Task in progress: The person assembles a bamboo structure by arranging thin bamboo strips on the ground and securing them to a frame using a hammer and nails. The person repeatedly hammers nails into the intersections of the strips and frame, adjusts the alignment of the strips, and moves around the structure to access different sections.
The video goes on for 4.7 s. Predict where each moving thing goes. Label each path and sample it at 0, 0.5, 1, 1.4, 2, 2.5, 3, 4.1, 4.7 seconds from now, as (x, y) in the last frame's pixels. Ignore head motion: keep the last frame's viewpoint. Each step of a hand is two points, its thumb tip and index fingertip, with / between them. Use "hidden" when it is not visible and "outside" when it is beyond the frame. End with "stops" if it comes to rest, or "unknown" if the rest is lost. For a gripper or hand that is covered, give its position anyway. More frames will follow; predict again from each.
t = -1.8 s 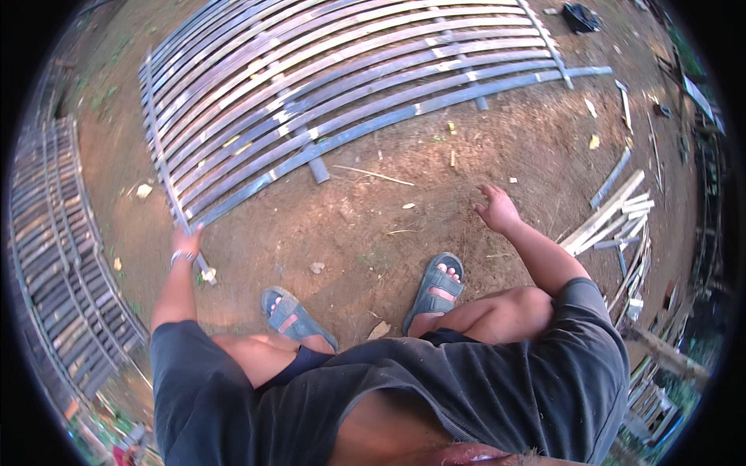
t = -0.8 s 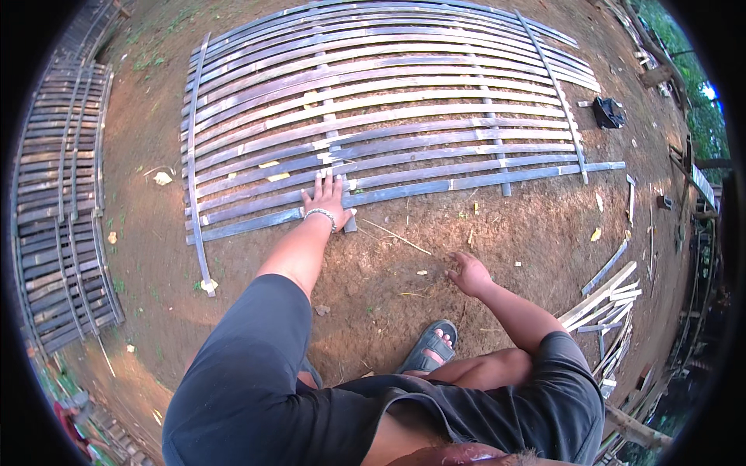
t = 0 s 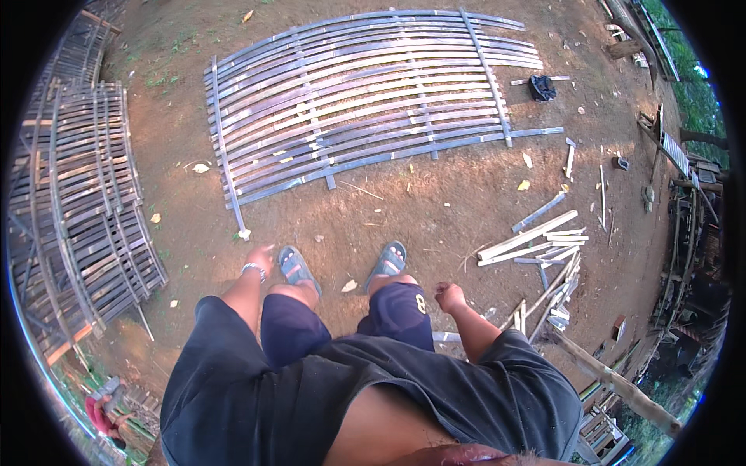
left hand: (271, 263)/(271, 246) (262, 312)/(264, 317) (270, 320)/(269, 325) (277, 265)/(280, 274) (257, 154)/(260, 165) (276, 157)/(274, 165) (275, 153)/(274, 164) (257, 163)/(258, 174) (255, 163)/(256, 174)
right hand: (436, 295)/(436, 289) (493, 244)/(491, 246) (494, 287)/(495, 282) (530, 243)/(533, 239) (536, 232)/(541, 228) (538, 231)/(543, 229) (533, 224)/(536, 223) (526, 189)/(529, 190) (521, 178)/(524, 180)

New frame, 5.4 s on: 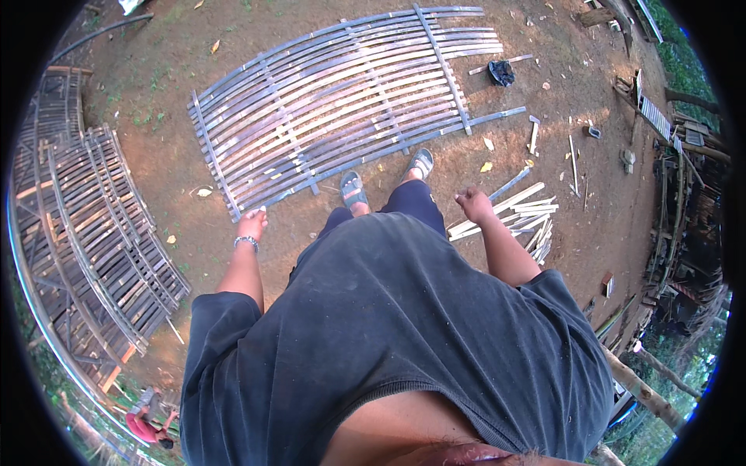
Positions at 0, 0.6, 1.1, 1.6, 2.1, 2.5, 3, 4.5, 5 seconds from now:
left hand: (263, 207)/(265, 212) (264, 202)/(265, 208) (266, 214)/(266, 219) (267, 210)/(269, 216) (270, 225)/(269, 229) (294, 240)/(294, 243) (304, 247)/(302, 251) (250, 294)/(256, 295) (263, 236)/(265, 237)
right hand: (456, 197)/(462, 195) (454, 204)/(460, 203) (452, 194)/(457, 191) (456, 196)/(462, 193) (452, 193)/(457, 188) (467, 187)/(470, 184) (473, 179)/(474, 177) (396, 244)/(388, 239) (442, 289)/(440, 283)

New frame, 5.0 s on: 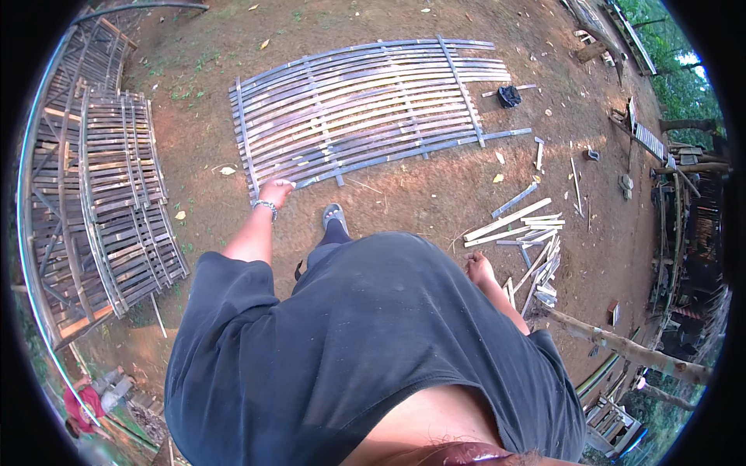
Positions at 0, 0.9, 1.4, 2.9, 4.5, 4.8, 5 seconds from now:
left hand: (293, 187)/(293, 191) (369, 210)/(362, 215) (383, 106)/(378, 113) (420, 135)/(422, 141) (515, 102)/(508, 103) (499, 98)/(484, 100) (501, 102)/(493, 105)
right hand: (468, 261)/(465, 258) (498, 280)/(498, 278) (509, 180)/(508, 180) (561, 162)/(557, 158) (553, 155)/(551, 157) (532, 171)/(533, 173) (529, 168)/(533, 171)

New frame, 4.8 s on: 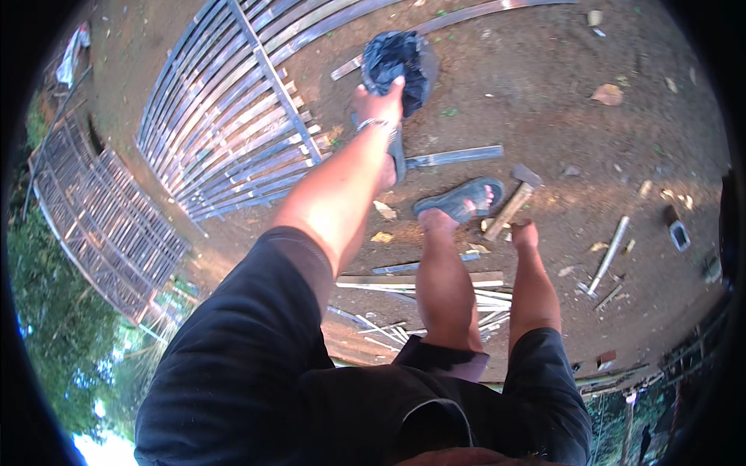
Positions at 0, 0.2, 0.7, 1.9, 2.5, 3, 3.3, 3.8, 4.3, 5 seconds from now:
black plastic bag: (399, 70) (413, 70) (373, 74) (168, 253) (194, 264) (129, 224) (60, 96) outside hidden hidden
wooden-handled hatchet hammer: (513, 204) (521, 207) (546, 274) hidden hidden hidden hidden hidden hidden hidden
left hand: (400, 81)/(360, 91) (417, 84)/(393, 95) (364, 92)/(365, 95) (209, 252)/(224, 245) (237, 260)/(252, 252) (211, 251)/(242, 238) (145, 137)/(181, 124) (207, 7)/(241, 5) unknown
right hand: (512, 224)/(521, 221) (512, 213)/(526, 216) (538, 270)/(548, 269) unknown

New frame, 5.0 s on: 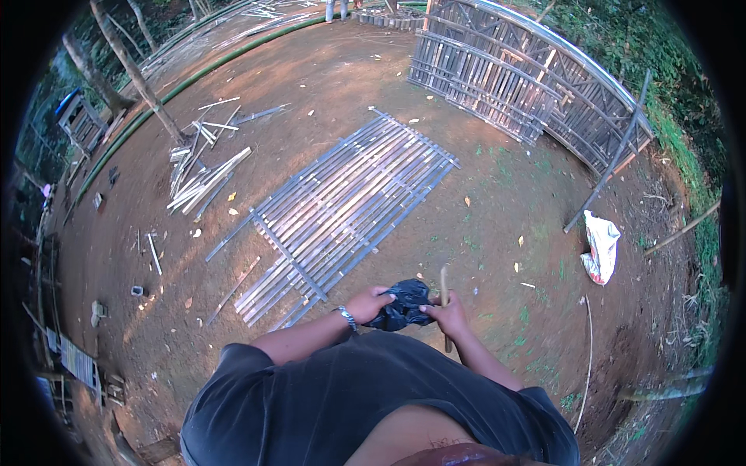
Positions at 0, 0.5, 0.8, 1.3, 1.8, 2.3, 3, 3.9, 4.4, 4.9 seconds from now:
black plastic bag: (403, 304) (376, 291) (392, 293) (409, 291) (420, 266) (427, 242) (418, 243) stops
wooden-handled hatchet hammer: (445, 299) (407, 272) (423, 278) (441, 271) (438, 247) (432, 223) (388, 237) (378, 246) stops
left hand: (394, 297)/(395, 301) (358, 279)/(355, 285) (375, 292)/(374, 297) (385, 292)/(387, 287) (403, 275)/(404, 270) (391, 249)/(383, 245) (356, 244)/(345, 239) (356, 243)/(345, 238) unknown
right hand: (422, 308)/(438, 302) (401, 286)/(406, 280) (417, 294)/(422, 289) (436, 285)/(439, 281) (439, 256)/(442, 252) (432, 232)/(434, 229) (388, 244)/(391, 242) (374, 257)/(380, 251) stops

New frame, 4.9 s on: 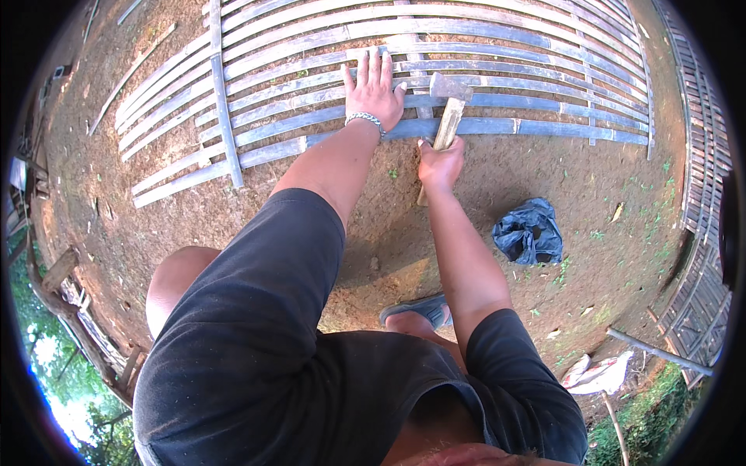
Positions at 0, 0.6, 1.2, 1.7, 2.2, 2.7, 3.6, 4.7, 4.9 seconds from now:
wooden-handled hatchet hammer: (446, 126) (448, 157) (428, 177) (450, 199) (458, 205) (463, 191) (499, 165) (480, 194) (480, 194)
right hand: (423, 142)/(445, 140) (429, 178)/(432, 170) (422, 206)/(416, 185) (470, 208)/(439, 208) (478, 215)/(449, 221) (467, 200)/(450, 197) (483, 175)/(498, 167) (425, 147)/(441, 141) (430, 147)/(445, 142)

